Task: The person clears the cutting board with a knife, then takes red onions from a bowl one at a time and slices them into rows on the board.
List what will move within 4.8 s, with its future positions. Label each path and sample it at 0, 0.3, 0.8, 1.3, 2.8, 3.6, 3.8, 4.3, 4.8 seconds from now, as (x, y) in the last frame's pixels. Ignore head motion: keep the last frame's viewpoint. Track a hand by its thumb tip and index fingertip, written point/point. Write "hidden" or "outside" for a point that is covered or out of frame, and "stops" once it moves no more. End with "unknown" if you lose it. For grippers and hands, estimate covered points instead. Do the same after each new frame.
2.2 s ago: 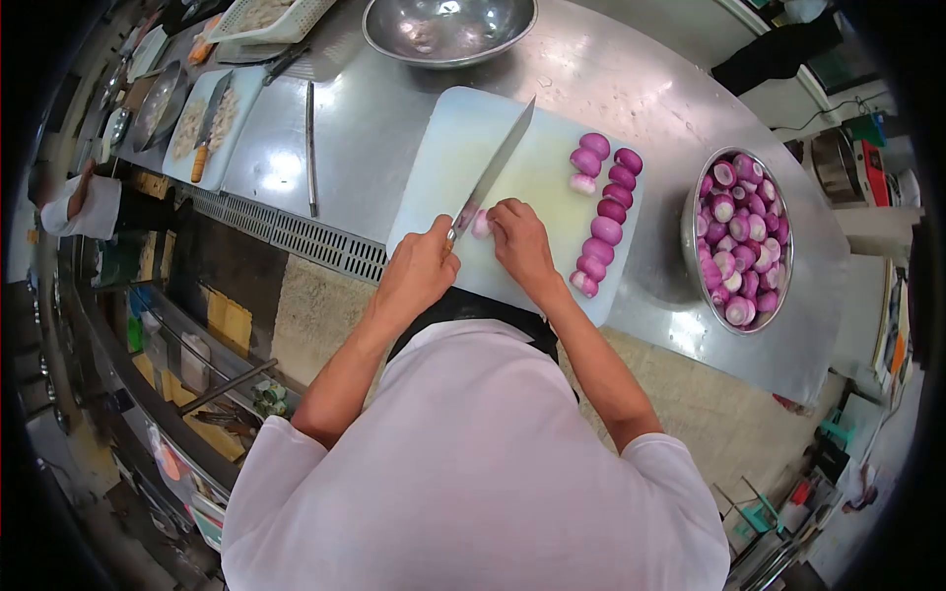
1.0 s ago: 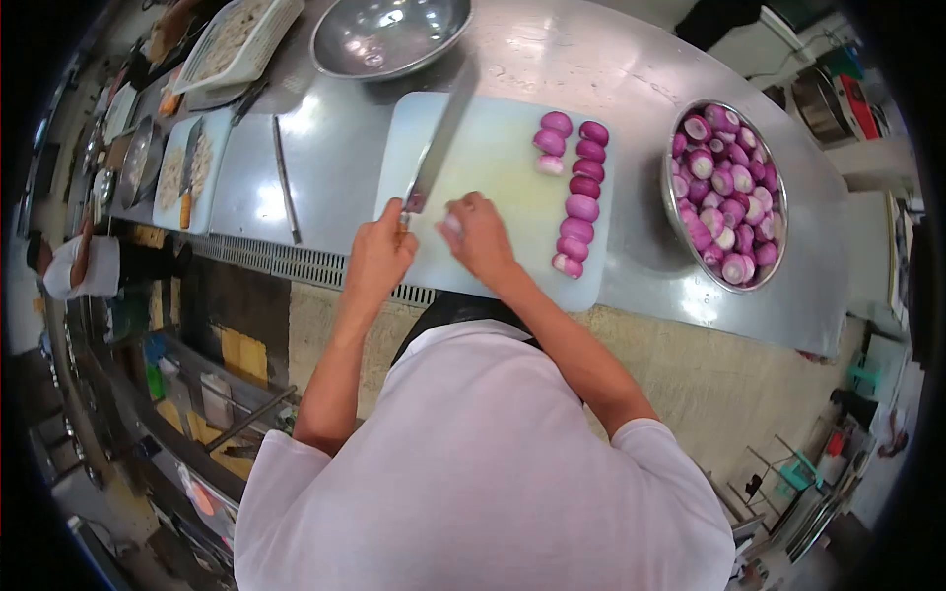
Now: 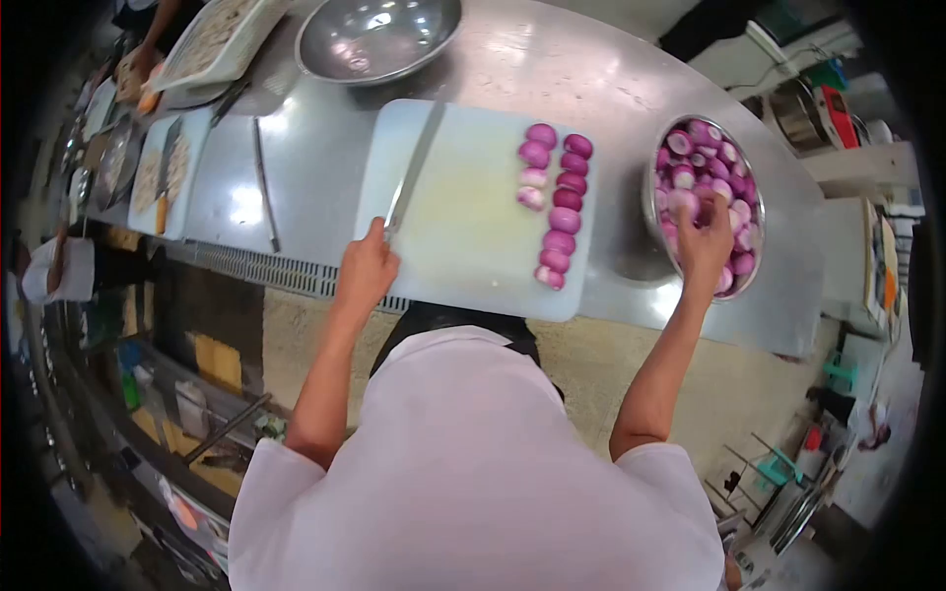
large kitchen knife: (409, 177) (412, 176) (439, 210) (433, 188) (408, 158) (409, 169) (416, 170) (433, 171) (461, 170)
peeled red onion: (683, 202) (445, 210) (444, 211) (436, 238) (434, 235) (525, 217) stops
red onion half: hidden hidden hidden hidden (426, 205) (434, 214) (436, 216) (441, 222) (439, 224)
left hand: (388, 250)/(382, 232) (391, 248)/(384, 232) (402, 290)/(398, 279) (398, 268)/(393, 253) (386, 246)/(376, 235) (379, 234)/(379, 217) (382, 237)/(383, 217) (395, 242)/(390, 227) (418, 243)/(413, 226)
right hand: (677, 200)/(692, 193) (450, 202)/(460, 190) (460, 204)/(455, 199) (441, 243)/(433, 221) (440, 238)/(440, 217) (428, 222)/(428, 206) (446, 224)/(444, 212) (450, 222)/(446, 212) (455, 216)/(449, 211)

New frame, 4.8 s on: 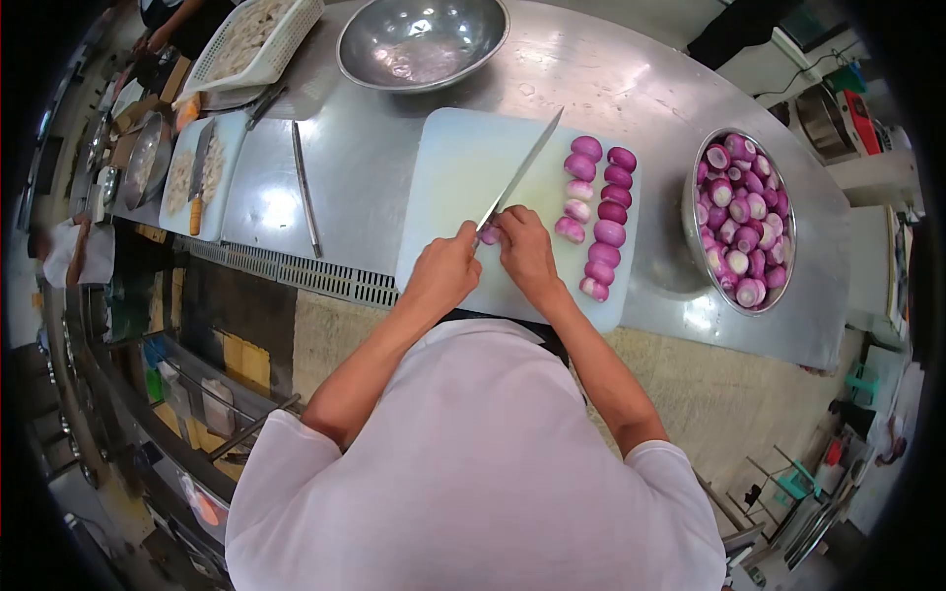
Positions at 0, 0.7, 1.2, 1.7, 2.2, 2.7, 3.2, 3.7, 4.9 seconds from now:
large kitchen knife: (513, 182) (525, 186) (511, 178) (535, 181) (468, 185) (467, 182) (469, 186) (466, 200) (485, 206)
red onion half: (489, 235) (496, 232) (493, 228) (501, 233) (536, 239) (571, 246) stops
peeled red onion: hidden hidden hidden hidden hidden hidden (742, 198) (490, 215) (477, 252)
left hand: (470, 254)/(465, 236) (483, 255)/(479, 239) (464, 252)/(461, 237) (491, 244)/(487, 229) (442, 256)/(435, 242) (440, 262)/(435, 247) (443, 262)/(436, 241) (439, 276)/(430, 260) (461, 282)/(450, 269)
right hand: (505, 227)/(499, 222) (510, 231)/(505, 225) (510, 229)/(509, 225) (512, 229)/(511, 226) (511, 260)/(503, 252) (718, 228)/(730, 213) (734, 197)/(747, 186) (501, 207)/(497, 195) (489, 245)/(485, 241)

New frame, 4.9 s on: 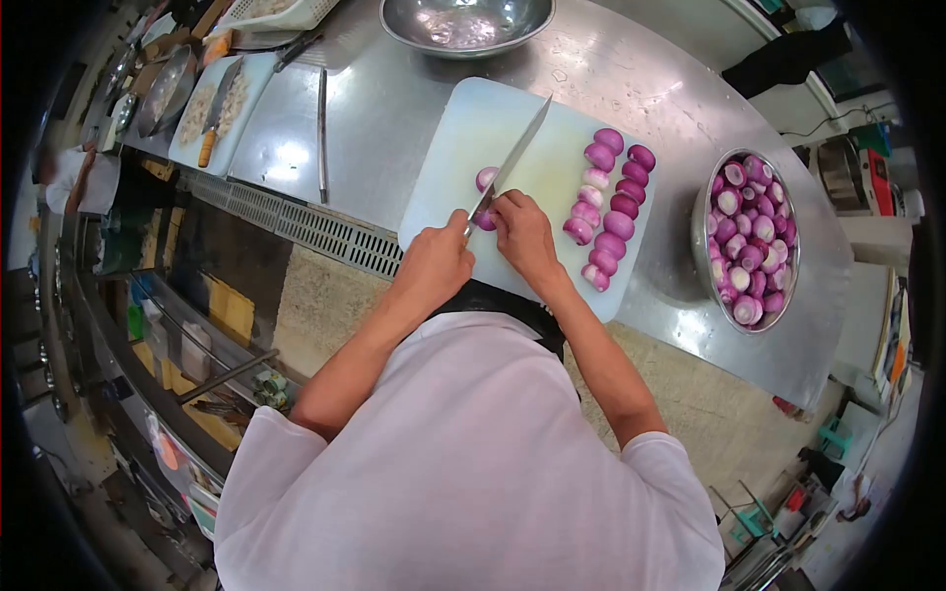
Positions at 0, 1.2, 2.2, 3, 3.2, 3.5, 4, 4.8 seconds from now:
large kitchen knife: (504, 171) (514, 154) (470, 155) (524, 163) (522, 167) (525, 168) (490, 149) (489, 157)
peeled red onion: (486, 219) (491, 217) (571, 249) stops
red onion half: (486, 179) hidden (500, 208) (497, 223) (496, 223) (497, 223) (487, 235) (570, 265)
left hand: (466, 243)/(457, 228) (476, 221)/(472, 202) (438, 233)/(431, 220) (485, 239)/(478, 222) (484, 241)/(477, 223) (487, 243)/(480, 224) (457, 222)/(450, 205) (452, 228)/(450, 211)
right hand: (499, 214)/(496, 209) (504, 215)/(504, 208) (500, 216)/(504, 197) (510, 215)/(507, 212) (510, 217)/(509, 214) (513, 216)/(511, 214) (495, 241)/(492, 232) (732, 195)/(745, 186)

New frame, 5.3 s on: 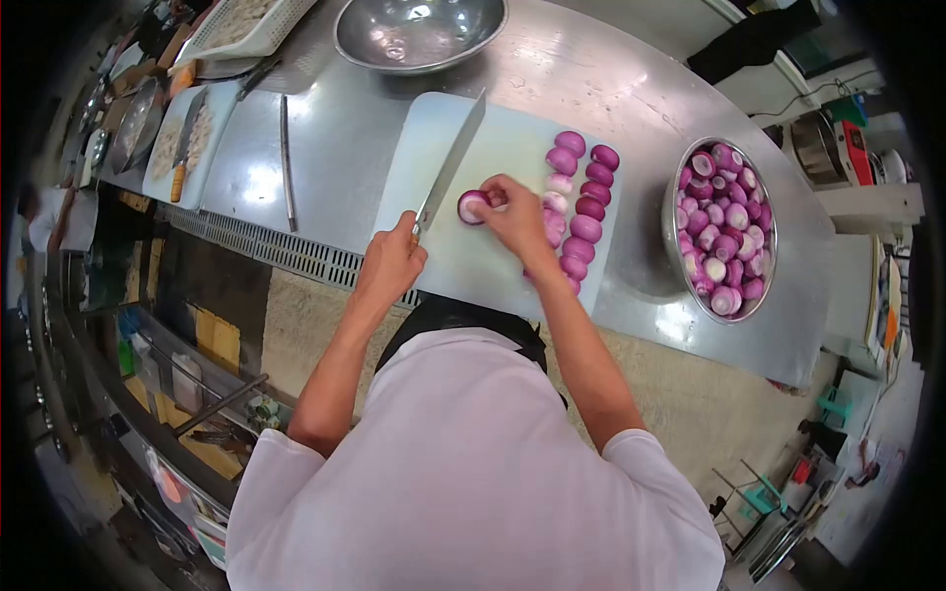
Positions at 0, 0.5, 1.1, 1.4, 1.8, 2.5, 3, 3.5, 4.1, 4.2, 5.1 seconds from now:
large kitchen knife: (446, 173) (455, 217) (458, 180) (478, 178) (485, 173) (492, 181) (419, 167) (419, 169) (452, 185) (465, 176) (467, 186)
peeled dark red onion: (473, 207) (467, 205) (454, 235) (454, 239) (458, 238) (461, 238) (491, 181) (541, 130) stops
dark red onion half: hidden hidden (445, 198) (445, 198) (445, 198) (445, 198) (445, 198) (447, 200) (441, 238) stops
left hand: (415, 246)/(409, 228) (412, 290)/(407, 278) (422, 259)/(416, 244) (439, 255)/(433, 239) (444, 258)/(440, 245) (453, 254)/(449, 238) (394, 248)/(385, 238) (397, 250)/(387, 236) (420, 262)/(413, 246) (430, 254)/(424, 239) (435, 267)/(429, 249)
right hand: (481, 201)/(492, 186) (484, 199)/(482, 194) (458, 239)/(455, 222) (467, 230)/(463, 223) (470, 231)/(468, 230) (477, 233)/(474, 232) (494, 177)/(487, 168) (447, 204)/(451, 184) (456, 227)/(448, 222) (456, 227)/(450, 224) (462, 231)/(460, 232)

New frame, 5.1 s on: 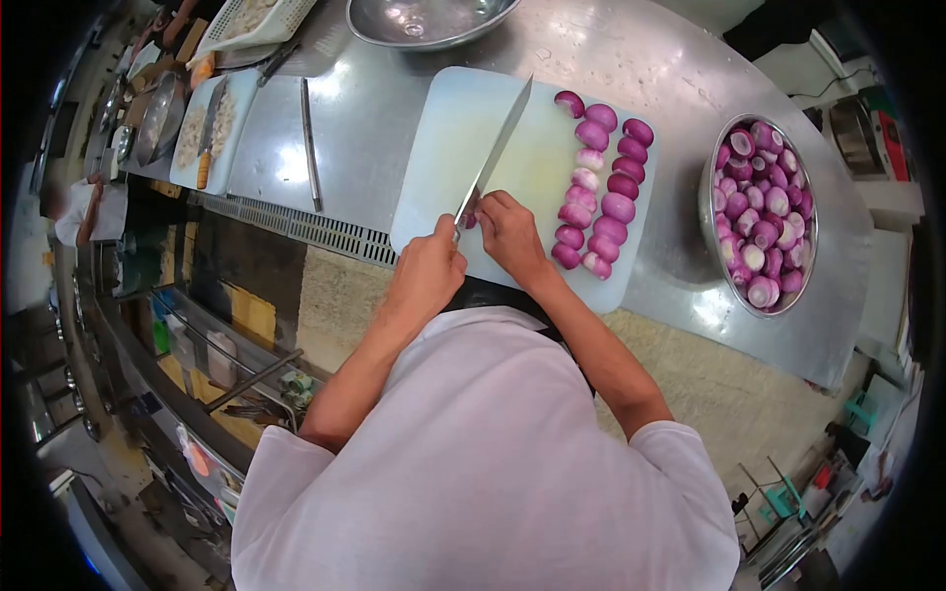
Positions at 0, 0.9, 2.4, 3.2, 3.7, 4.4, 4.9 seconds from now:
large kitchen knife: (489, 163) (442, 154) (469, 204) (475, 158) (498, 146) (503, 147) (439, 145)
dark red onion half: (470, 217) (562, 118) stops
peeled red onion: hidden hidden (491, 182) (476, 207) (480, 210) (482, 210) (548, 136)
left hand: (457, 246)/(451, 228) (420, 237)/(416, 222) (432, 287)/(425, 269) (444, 239)/(437, 222) (469, 223)/(463, 206) (472, 220)/(467, 199) (422, 228)/(412, 217)
right hand: (486, 209)/(484, 210) (589, 123)/(584, 110) (506, 177)/(504, 172) (492, 206)/(483, 196) (494, 203)/(488, 200) (502, 206)/(498, 203) (543, 144)/(537, 133)

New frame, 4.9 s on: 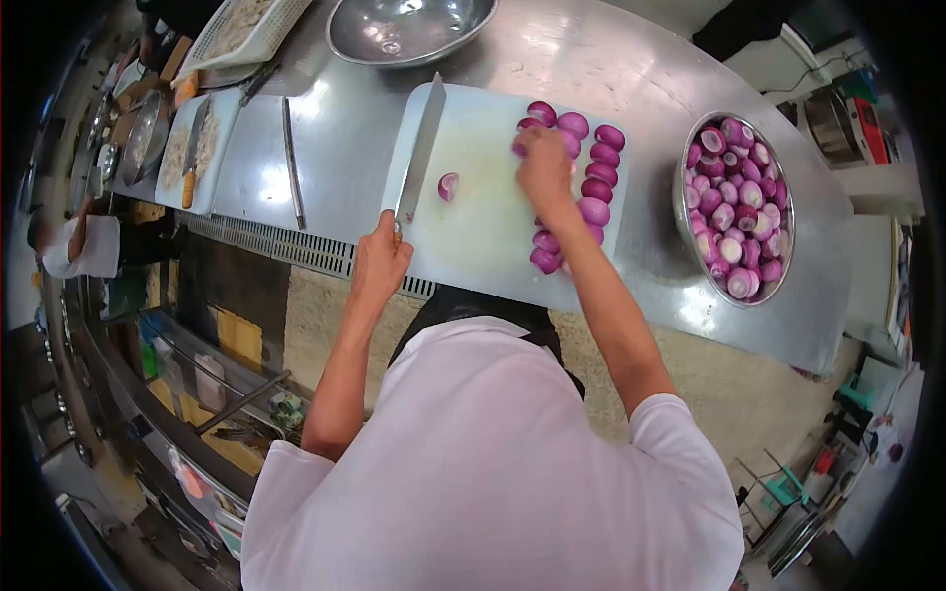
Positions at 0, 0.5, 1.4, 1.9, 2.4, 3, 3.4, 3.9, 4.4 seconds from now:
large kitchen knife: (417, 160) (418, 160) (457, 158) (465, 167) (455, 154) (424, 154) (424, 156) (424, 162) (442, 202)
red onion half: (448, 186) (465, 203) (448, 224) (449, 221) (448, 222) (527, 173) stops
peeled red onion: hidden hidden hidden hidden hidden hidden (696, 195) (451, 201) (450, 201)
left hand: (403, 241)/(393, 231) (401, 239)/(393, 224) (435, 240)/(428, 226) (445, 246)/(435, 232) (432, 233)/(423, 214) (406, 236)/(400, 224) (405, 233)/(399, 216) (404, 239)/(399, 224) (408, 287)/(401, 269)
right hand: (518, 154)/(511, 144) (463, 210)/(462, 194) (461, 216)/(454, 213) (465, 217)/(462, 218) (465, 215)/(460, 211) (585, 160)/(583, 137) (694, 197)/(693, 174) (463, 212)/(448, 179) (467, 194)/(462, 189)

